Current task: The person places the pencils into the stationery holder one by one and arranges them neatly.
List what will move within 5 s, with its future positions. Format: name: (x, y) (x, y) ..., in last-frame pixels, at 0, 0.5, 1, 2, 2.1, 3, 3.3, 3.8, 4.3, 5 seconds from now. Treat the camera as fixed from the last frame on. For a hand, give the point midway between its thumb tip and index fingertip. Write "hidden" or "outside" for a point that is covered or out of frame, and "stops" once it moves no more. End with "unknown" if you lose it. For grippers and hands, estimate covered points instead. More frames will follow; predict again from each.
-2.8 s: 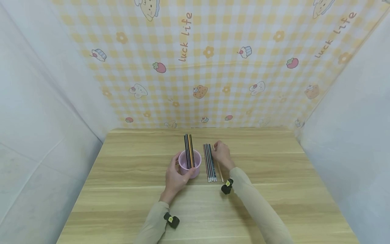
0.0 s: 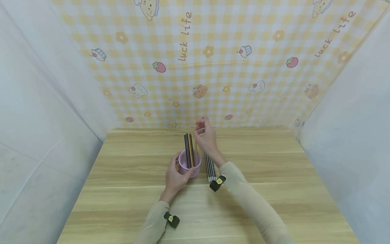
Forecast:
black pencil: (213, 162) (213, 162) (213, 162) (213, 162) (213, 162) (216, 162) (217, 162) (217, 159) (217, 151) (215, 139)
right hand: (193, 127) (191, 136) (197, 136) (210, 142) (210, 143) (211, 150) (211, 150) (212, 144) (215, 136) (214, 124)

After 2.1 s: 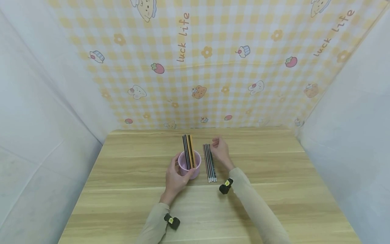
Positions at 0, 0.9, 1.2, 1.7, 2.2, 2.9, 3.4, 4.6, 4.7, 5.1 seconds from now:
black pencil: (213, 163) (216, 163) (217, 163) (217, 159) (217, 152) (214, 140) (206, 133) (186, 149) stops
right hand: (209, 144) (211, 151) (211, 151) (212, 145) (214, 137) (214, 125) (207, 118) (183, 137) (183, 139) (182, 143)

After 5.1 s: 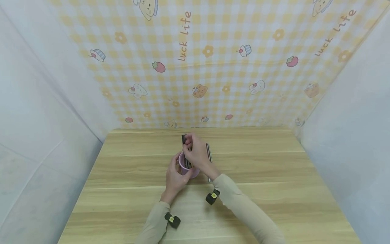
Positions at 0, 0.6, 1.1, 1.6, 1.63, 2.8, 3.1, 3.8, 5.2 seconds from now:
gray-green pencil: (211, 163) (211, 163) (211, 163) (211, 163) (211, 163) (212, 163) (215, 164) (217, 161) (207, 134)
right hand: (183, 142) (195, 132) (204, 129) (207, 134) (207, 134) (208, 150) (208, 152) (210, 145) (206, 117)

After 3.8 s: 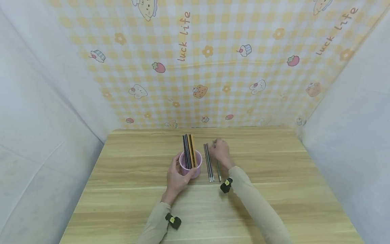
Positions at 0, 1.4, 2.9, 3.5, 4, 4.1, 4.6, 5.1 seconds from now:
gray-green pencil: (218, 161) (207, 135) (188, 150) stops
right hand: (211, 146) (207, 118) (185, 140) (192, 136) (201, 131) (202, 130) (207, 133) (208, 141)

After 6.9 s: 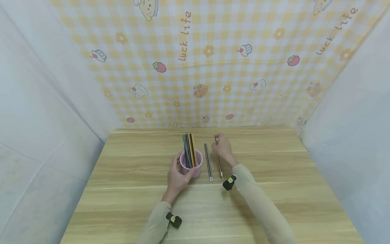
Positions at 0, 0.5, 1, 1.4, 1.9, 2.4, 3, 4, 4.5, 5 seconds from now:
dark red pencil: (218, 156) (217, 147) (208, 137) (199, 136) (192, 145) (191, 150) stops
right hand: (213, 140) (211, 131) (206, 121) (198, 119) (190, 131) (187, 139) (194, 135) (207, 132) (208, 137) (205, 148)

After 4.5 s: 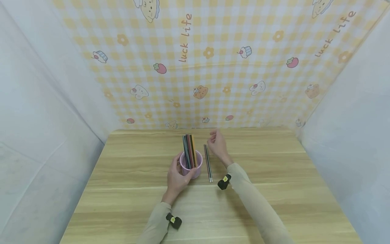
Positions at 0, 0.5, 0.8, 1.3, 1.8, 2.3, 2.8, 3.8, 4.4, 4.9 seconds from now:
teal pencil: (209, 163) (209, 163) (211, 163) (214, 161) (210, 147) (204, 138) (196, 143) (193, 150) stops
right hand: (207, 138) (205, 149) (206, 153) (206, 148) (205, 133) (200, 124) (193, 128) (190, 140) (200, 137) (204, 141)

